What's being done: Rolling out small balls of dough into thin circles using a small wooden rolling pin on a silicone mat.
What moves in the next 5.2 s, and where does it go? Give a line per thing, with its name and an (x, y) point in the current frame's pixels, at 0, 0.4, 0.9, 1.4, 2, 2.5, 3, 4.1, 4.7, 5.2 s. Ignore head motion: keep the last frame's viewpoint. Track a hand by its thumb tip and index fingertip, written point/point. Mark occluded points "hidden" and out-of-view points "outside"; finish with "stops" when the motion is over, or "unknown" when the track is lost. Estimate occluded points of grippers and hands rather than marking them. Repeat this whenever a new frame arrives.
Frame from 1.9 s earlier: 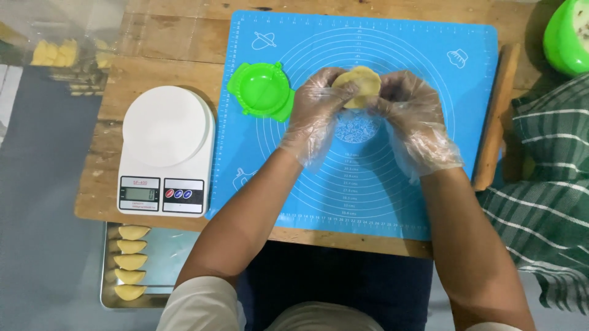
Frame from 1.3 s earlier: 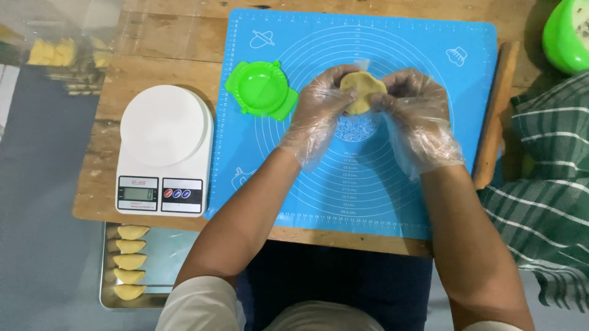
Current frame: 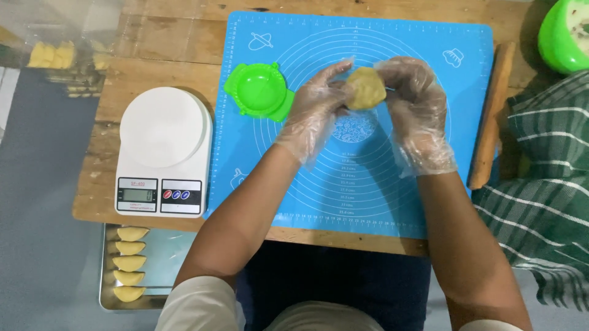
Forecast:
piece of yellow dough: (364, 88) (363, 99) (371, 97) (372, 103) (358, 94) (358, 92) (360, 95) (373, 95) (354, 119) (354, 119)
left hand: (358, 88)/(353, 63) (358, 96)/(357, 75) (375, 100)/(368, 79) (369, 108)/(369, 93) (357, 86)/(354, 80) (355, 95)/(354, 84) (354, 88)/(351, 83) (349, 82)/(347, 76) (316, 64)/(317, 59) (293, 56)/(311, 50)
right hand: (406, 81)/(394, 74) (361, 91)/(371, 85) (370, 83)/(377, 85) (367, 90)/(372, 89) (351, 102)/(364, 89) (359, 103)/(364, 97) (358, 100)/(366, 95) (369, 97)/(375, 90) (381, 87)/(389, 70) unknown

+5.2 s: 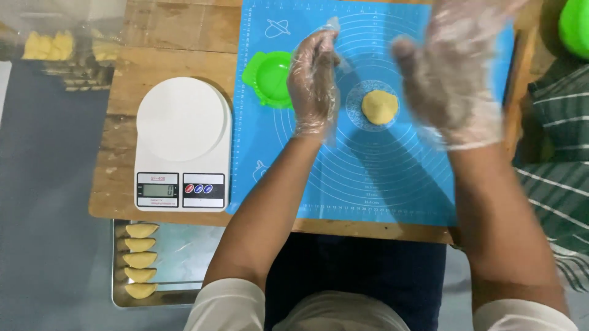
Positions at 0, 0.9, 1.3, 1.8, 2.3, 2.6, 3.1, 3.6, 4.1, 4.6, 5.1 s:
small wooden rolling pin: (518, 97) (518, 97) (518, 97) (515, 98) (500, 95) (458, 57) (388, 97) (395, 102) (402, 114) (406, 128) (397, 120)
left hand: (328, 41)/(341, 36) (325, 41)/(337, 36) (326, 44)/(340, 39) (347, 50)/(355, 55) (344, 50)/(350, 50) (325, 41)/(335, 33) (353, 55)/(354, 80) (364, 82)/(359, 57) (372, 104)/(369, 70) (353, 131)/(356, 102) (357, 128)/(348, 108)

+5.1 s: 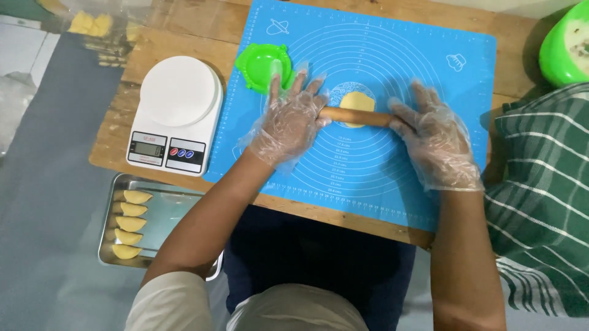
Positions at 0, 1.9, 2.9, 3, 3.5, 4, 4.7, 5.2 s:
small wooden rolling pin: (366, 118) (372, 96) (360, 117) (360, 119) (360, 133) (357, 139) (362, 100) (365, 87)
left hand: (328, 119)/(324, 102) (350, 96)/(336, 76) (325, 113)/(337, 95) (325, 118)/(337, 99) (320, 127)/(333, 116) (318, 127)/(324, 115) (338, 73)/(336, 48) (341, 57)/(341, 28)
right hand: (396, 125)/(394, 105) (416, 63)/(430, 39) (392, 106)/(408, 80) (391, 110)/(409, 85) (385, 137)/(405, 107) (394, 140)/(406, 113) (395, 82)/(414, 55) (396, 65)/(411, 41)

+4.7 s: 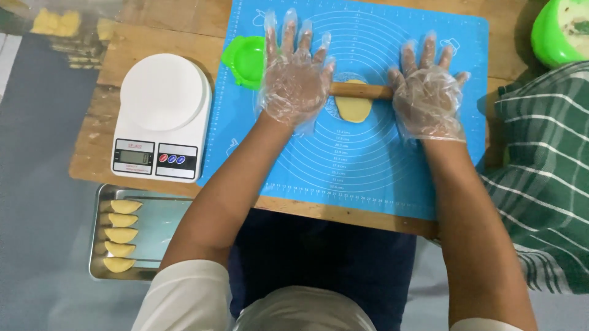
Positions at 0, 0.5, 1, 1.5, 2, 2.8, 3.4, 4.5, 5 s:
small wooden rolling pin: (363, 90) (362, 79) (355, 67) (363, 51) (435, 22) (450, 19) (367, 70) (359, 99) (356, 111)
left hand: (333, 63)/(329, 36) (334, 46)/(332, 14) (334, 15)/outside (355, 67)/(348, 52) (355, 72)/(360, 79) (347, 92)/(360, 91) (325, 28)/outside (337, 85)/(340, 57) (328, 109)/(335, 78)
right hand: (392, 70)/(410, 40) (392, 52)/(405, 26) (372, 56)/(386, 40) (389, 68)/(399, 54) (433, 39)/(443, 38) (448, 34)/(452, 35) (394, 82)/(398, 44) (384, 86)/(391, 59) (380, 113)/(390, 77)

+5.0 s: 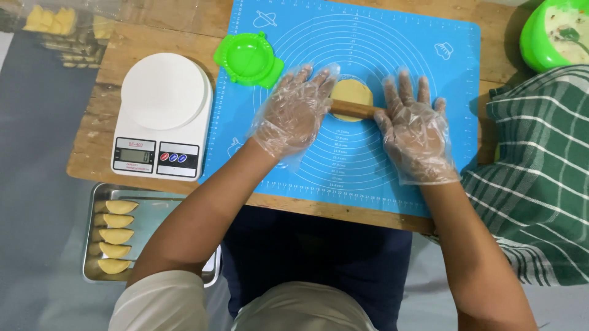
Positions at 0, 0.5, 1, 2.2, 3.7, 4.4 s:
small wooden rolling pin: (355, 110) (353, 125) (363, 101) (367, 71) (352, 87) (358, 73)
left hand: (328, 108)/(335, 79) (319, 123)/(318, 111) (343, 87)/(344, 54) (344, 29)/(339, 14) (332, 54)/(328, 28) (334, 14)/outside
right hand: (378, 113)/(388, 78) (378, 143)/(384, 110) (391, 99)/(399, 66) (397, 35)/(412, 19) (378, 52)/(395, 22) (390, 36)/(410, 15)

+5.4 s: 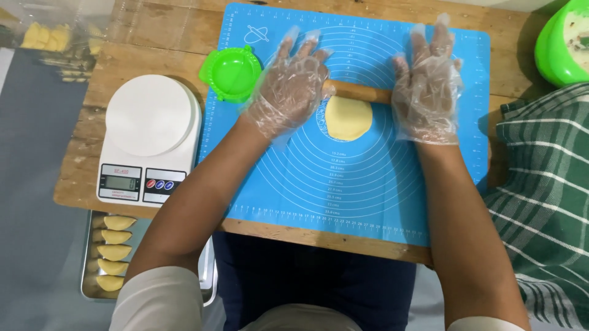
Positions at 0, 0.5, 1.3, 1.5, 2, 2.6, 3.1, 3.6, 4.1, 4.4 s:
piece of yellow dough: (349, 116) (349, 116) (349, 116) (349, 116) (349, 116) (349, 116) (351, 119) (356, 123) (397, 119) (383, 122)
small wooden rolling pin: (361, 93) (353, 104) (352, 130) (353, 135) (352, 149) (360, 142) (473, 62) (475, 70) (482, 68) (483, 68)
left hand: (334, 85)/(321, 77) (319, 101)/(328, 82) (312, 130)/(326, 111) (311, 138)/(326, 117) (301, 156)/(317, 137) (253, 96)/(265, 86) (352, 93)/(354, 84) (358, 89)/(360, 98) (401, 87)/(393, 106) (388, 101)/(378, 114)
right hand: (397, 56)/(418, 29) (379, 86)/(386, 56) (372, 143)/(392, 104) (371, 159)/(392, 116) (365, 195)/(388, 146) (412, 155)/(396, 152) (455, 100)/(458, 80) (453, 99)/(462, 80) (462, 96)/(470, 82) (463, 96)/(471, 81)

